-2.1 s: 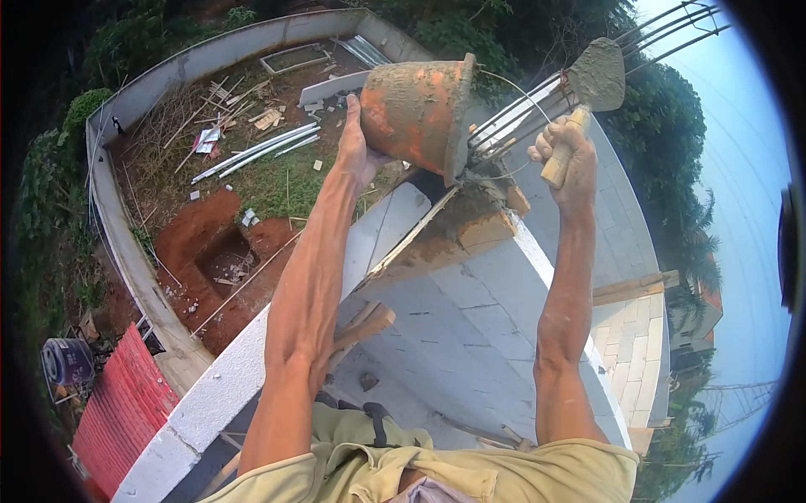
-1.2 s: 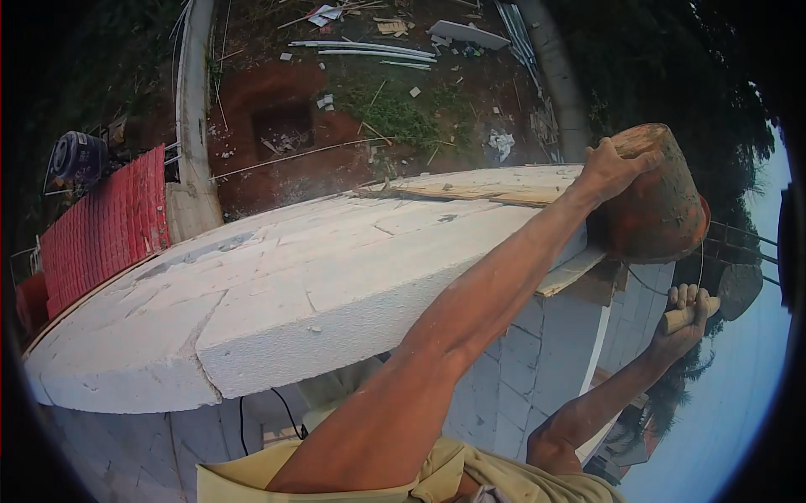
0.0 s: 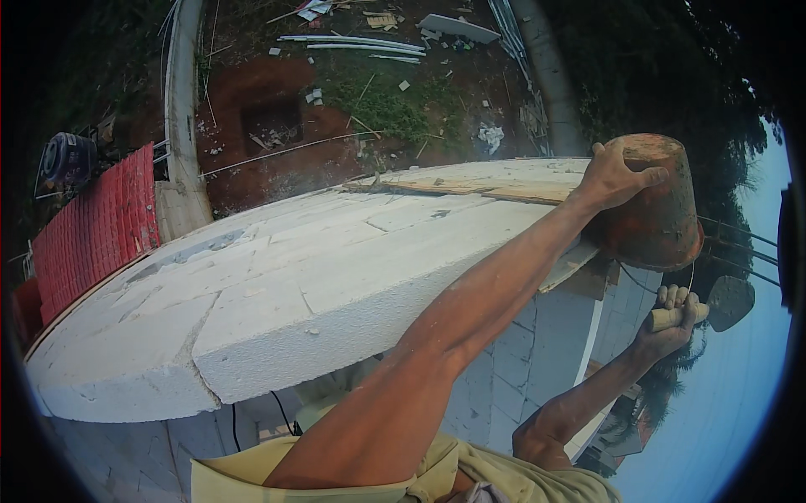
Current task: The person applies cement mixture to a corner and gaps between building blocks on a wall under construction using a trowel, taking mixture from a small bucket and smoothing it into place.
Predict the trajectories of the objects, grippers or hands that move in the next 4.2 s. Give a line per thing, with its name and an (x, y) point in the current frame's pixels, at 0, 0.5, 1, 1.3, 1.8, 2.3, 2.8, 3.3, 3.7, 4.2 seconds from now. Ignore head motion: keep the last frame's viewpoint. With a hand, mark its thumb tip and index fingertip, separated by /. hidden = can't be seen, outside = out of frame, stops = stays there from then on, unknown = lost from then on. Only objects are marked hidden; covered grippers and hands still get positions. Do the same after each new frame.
right hand: (690, 296)/(686, 306) (688, 292)/(686, 298) (679, 281)/(679, 288) (679, 281)/(678, 289) (674, 286)/(674, 291) (673, 286)/(675, 292) (678, 281)/(680, 287) (675, 282)/(677, 288) stops

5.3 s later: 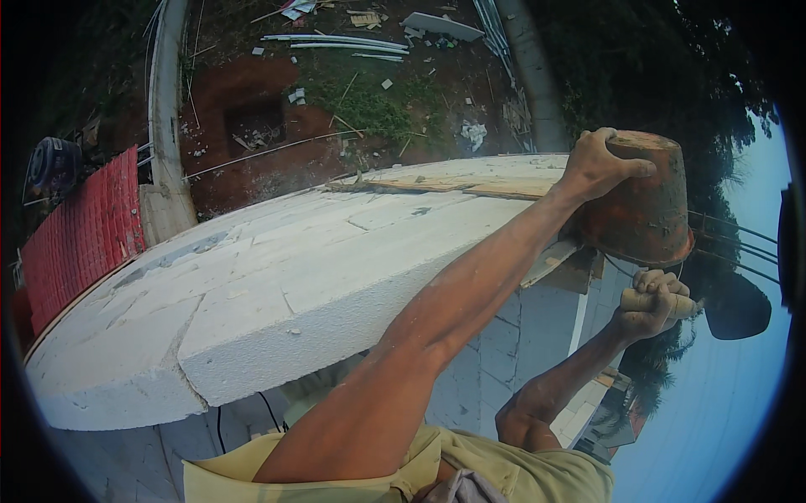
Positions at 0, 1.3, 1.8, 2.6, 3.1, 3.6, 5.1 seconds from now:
small orange cement-stained bucket: (637, 199) (640, 200) (646, 204) (642, 203) (636, 203) (690, 216) (407, 348)
trowel with wooden handle: (710, 306) (710, 300) (709, 310) (708, 301) (703, 284) (754, 360) (455, 393)
left hand: (651, 172)/(624, 139) (652, 180)/(618, 138) (648, 180)/(620, 144) (652, 185)/(611, 139) (653, 183)/(611, 139) (649, 131)/(641, 146) (412, 341)/(408, 324)
right hand: (661, 283)/(664, 290) (666, 287)/(667, 294) (667, 284)/(668, 289) (664, 286)/(667, 294) (662, 286)/(666, 292) (719, 359)/(721, 354) (439, 419)/(443, 413)

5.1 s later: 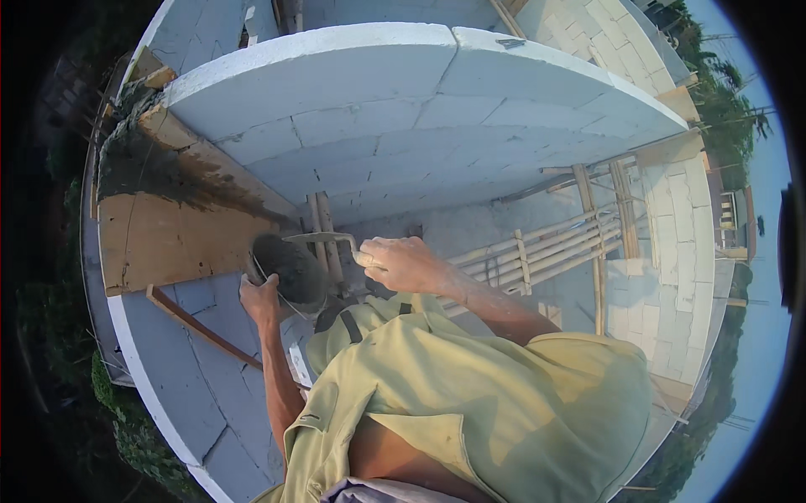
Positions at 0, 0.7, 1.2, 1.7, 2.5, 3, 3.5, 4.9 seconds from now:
small orange cement-stained bucket: (290, 273) (291, 262) (261, 259) (251, 296) (278, 255) (339, 225) (358, 227) (246, 263)
trowel with wooden handle: (330, 239) (324, 252) (285, 289) (82, 213) (296, 215) (333, 226) (375, 261) (245, 243)
left hand: (272, 275)/(259, 274) (286, 265)/(271, 276) (238, 287)/(232, 294) (233, 318)/(228, 322) (241, 267)/(237, 263) (305, 221)/(298, 220) (337, 240)/(326, 245) (223, 295)/(216, 300)
right hand: (370, 266)/(371, 252) (335, 252)/(341, 246) (299, 283)/(311, 292) (99, 202)/(102, 219) (322, 257)/(318, 247) (355, 250)/(356, 241) (383, 267)/(378, 266) (291, 261)/(274, 246)

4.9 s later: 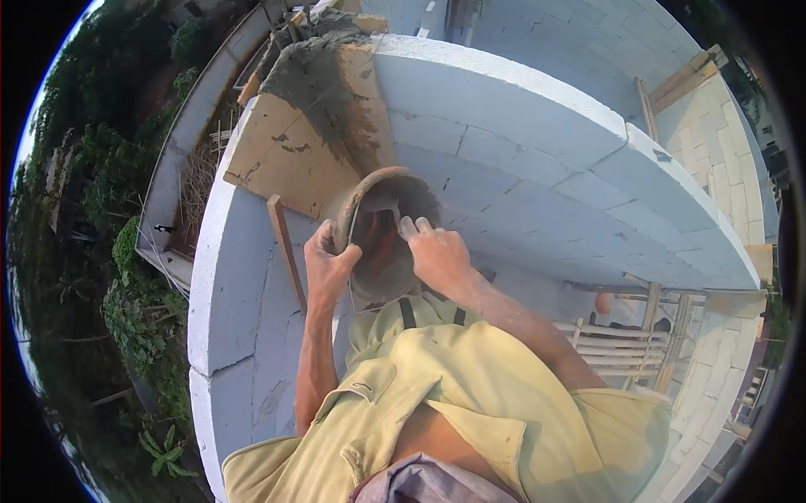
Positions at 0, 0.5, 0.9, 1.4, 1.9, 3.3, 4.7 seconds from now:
small orange cement-stained bucket: (385, 229) (397, 218) (403, 221) (402, 227) (403, 230) (361, 252) (447, 258)
trowel with wooden handle: (393, 211) (414, 252) (425, 195) (402, 246) (431, 216) outside (515, 345)
left hand: (346, 244)/(338, 245) (372, 227)/(362, 232) (367, 225)/(354, 227) (374, 229)/(359, 229) (385, 238)/(367, 237) (329, 265)/(324, 258) (433, 249)/(430, 241)
right hand: (427, 249)/(418, 228) (450, 272)/(448, 264) (441, 254)/(433, 223) (437, 261)/(421, 234) (439, 247)/(440, 222) (322, 51)/(333, 36) (498, 349)/(494, 354)

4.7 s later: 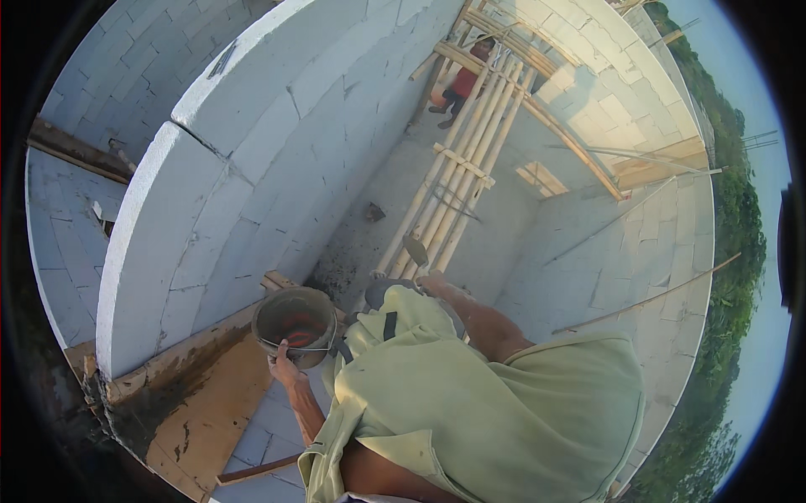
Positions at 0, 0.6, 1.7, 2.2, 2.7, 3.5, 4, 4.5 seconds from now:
small orange cement-stained bucket: (296, 326) (315, 281) (342, 245) (342, 245) (342, 245) hidden hidden hidden
trowel with wooden handle: (418, 257) (433, 252) (176, 219) (116, 379) (86, 371) (84, 382) (70, 381) (112, 464)
left hand: (284, 339)/(277, 338) (299, 288)/(293, 287) outside (228, 485)/outside (237, 488)/outside stops
right hand: (414, 279)/(420, 282) (430, 271)/(435, 274) (213, 257)/(222, 252) (123, 360)/(105, 356) (92, 368)/(80, 348) (95, 390)/(86, 369) (84, 390)/(79, 373) (127, 467)/(115, 453)

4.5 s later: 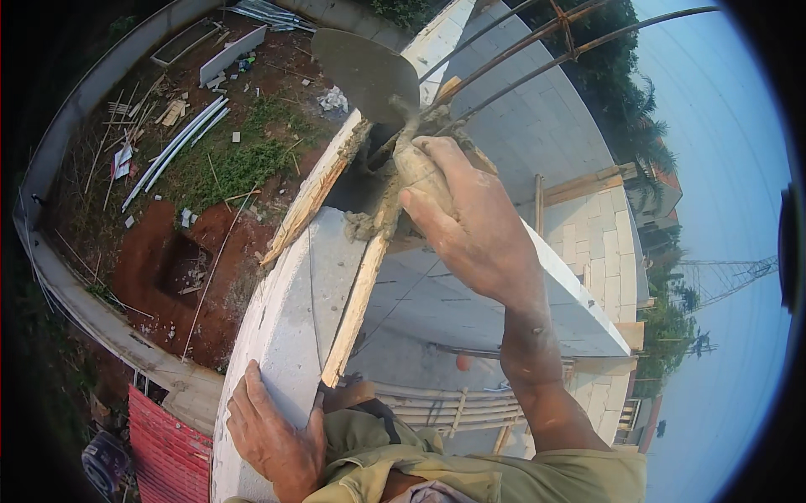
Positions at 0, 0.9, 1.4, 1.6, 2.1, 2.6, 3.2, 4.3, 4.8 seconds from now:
trowel with wooden handle: (385, 101) (592, 195) (577, 214) (576, 211) (576, 210) (579, 210) (575, 209) (447, 341) (399, 390)
left hand: (312, 408)/(248, 360) (313, 422)/(246, 381) (304, 419)/(230, 382) (305, 418)/(229, 382) (314, 415)/(236, 382) (330, 398)/(255, 388) (317, 407)/(250, 366) (264, 364)/(220, 353) (280, 380)/(235, 385)
right hand: (416, 185)/(426, 155) (561, 214)/(564, 219) (561, 226)/(559, 235) (559, 226)/(558, 234) (558, 226)/(559, 235) (561, 222)/(561, 230) (554, 218)/(555, 223) (435, 361)/(434, 363) (399, 411)/(396, 408)

